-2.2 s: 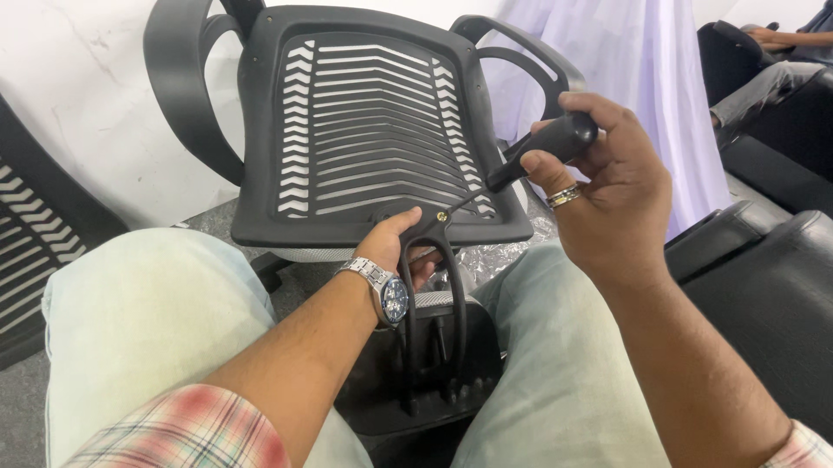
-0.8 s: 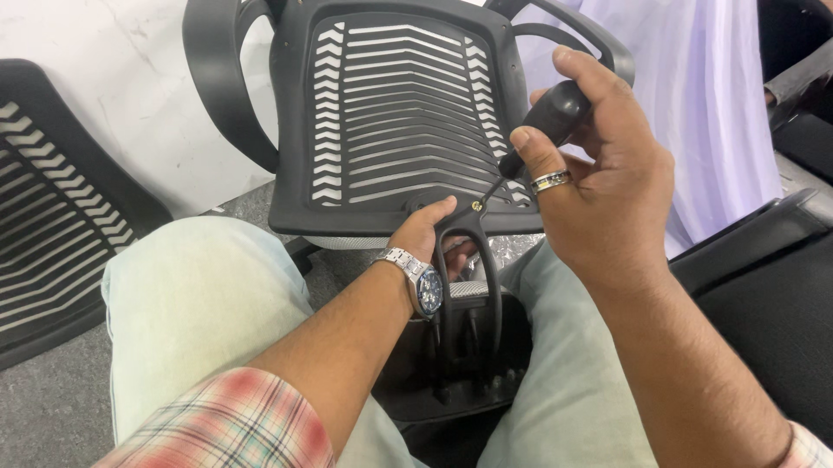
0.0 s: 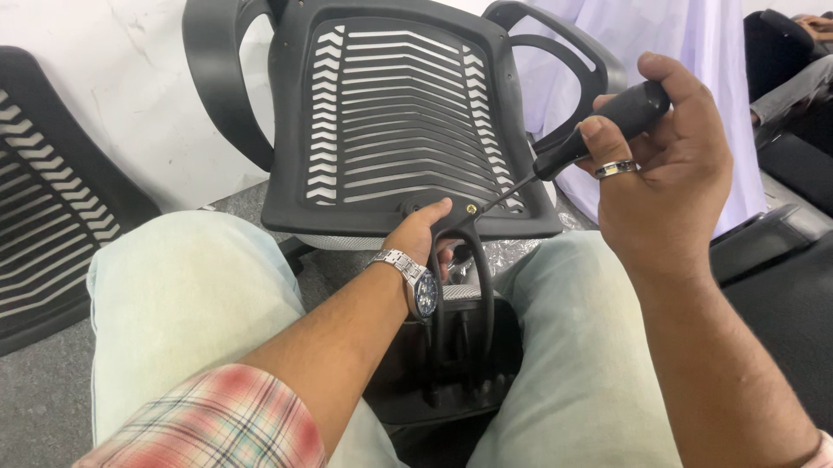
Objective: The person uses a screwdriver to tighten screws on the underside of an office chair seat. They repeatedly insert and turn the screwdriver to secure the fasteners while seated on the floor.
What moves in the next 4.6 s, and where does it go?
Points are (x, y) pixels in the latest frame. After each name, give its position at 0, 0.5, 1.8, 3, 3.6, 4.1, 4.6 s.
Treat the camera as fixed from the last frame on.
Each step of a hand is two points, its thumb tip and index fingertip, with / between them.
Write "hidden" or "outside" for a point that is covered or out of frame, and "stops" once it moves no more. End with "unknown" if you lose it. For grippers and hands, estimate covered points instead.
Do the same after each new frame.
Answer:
black-handled screwdriver: (583, 140) (568, 138) (555, 153) (544, 171) (549, 163) (549, 151) (549, 151)
right hand: (591, 121)/(639, 67) (563, 124)/(613, 68) (557, 145)/(604, 111) (552, 177)/(578, 143) (571, 156)/(585, 100) (578, 144)/(604, 99) (574, 136)/(587, 86)

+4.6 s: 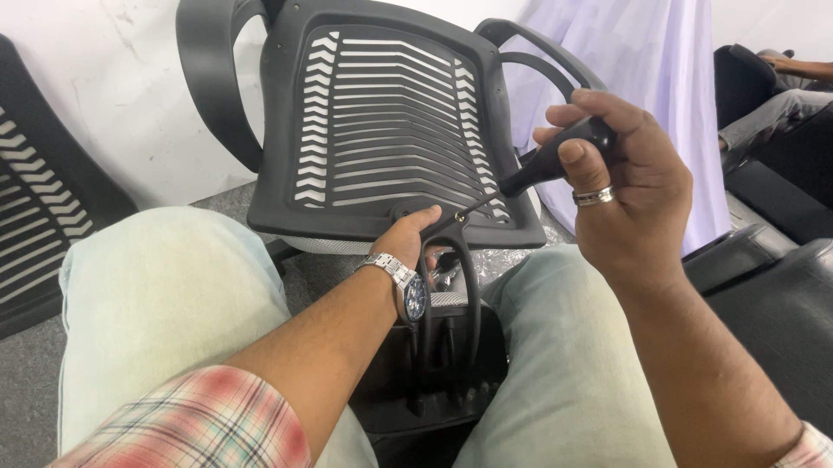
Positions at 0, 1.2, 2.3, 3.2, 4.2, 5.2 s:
right hand: (566, 148)/(579, 102) (580, 165)/(582, 103) (558, 136)/(600, 101) (609, 128)/(576, 92) (537, 129)/(572, 114) (558, 145)/(575, 93)

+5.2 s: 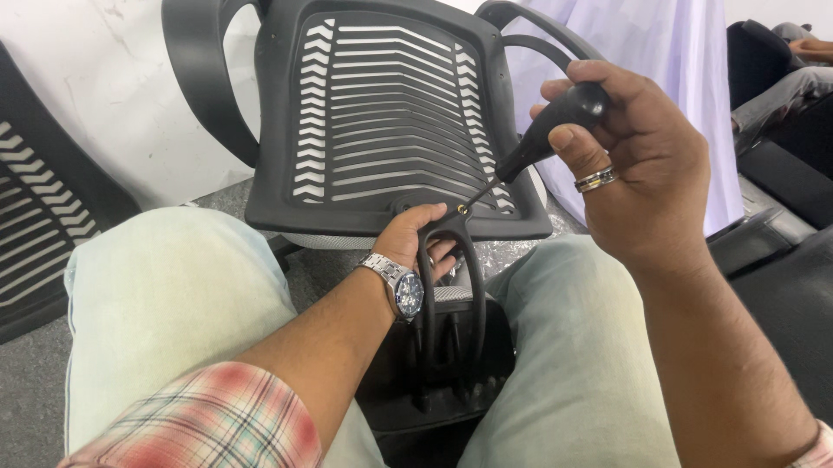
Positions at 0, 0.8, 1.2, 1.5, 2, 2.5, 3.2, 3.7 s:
black-handled screwdriver: (534, 143) (538, 138) (540, 139) (548, 142) (534, 139) (512, 147) (530, 142) (528, 142)
right hand: (559, 133)/(577, 78) (553, 118)/(585, 75) (558, 115)/(590, 79) (572, 117)/(602, 81) (566, 115)/(575, 78) (523, 131)/(553, 95) (552, 116)/(580, 80) (549, 118)/(575, 82)

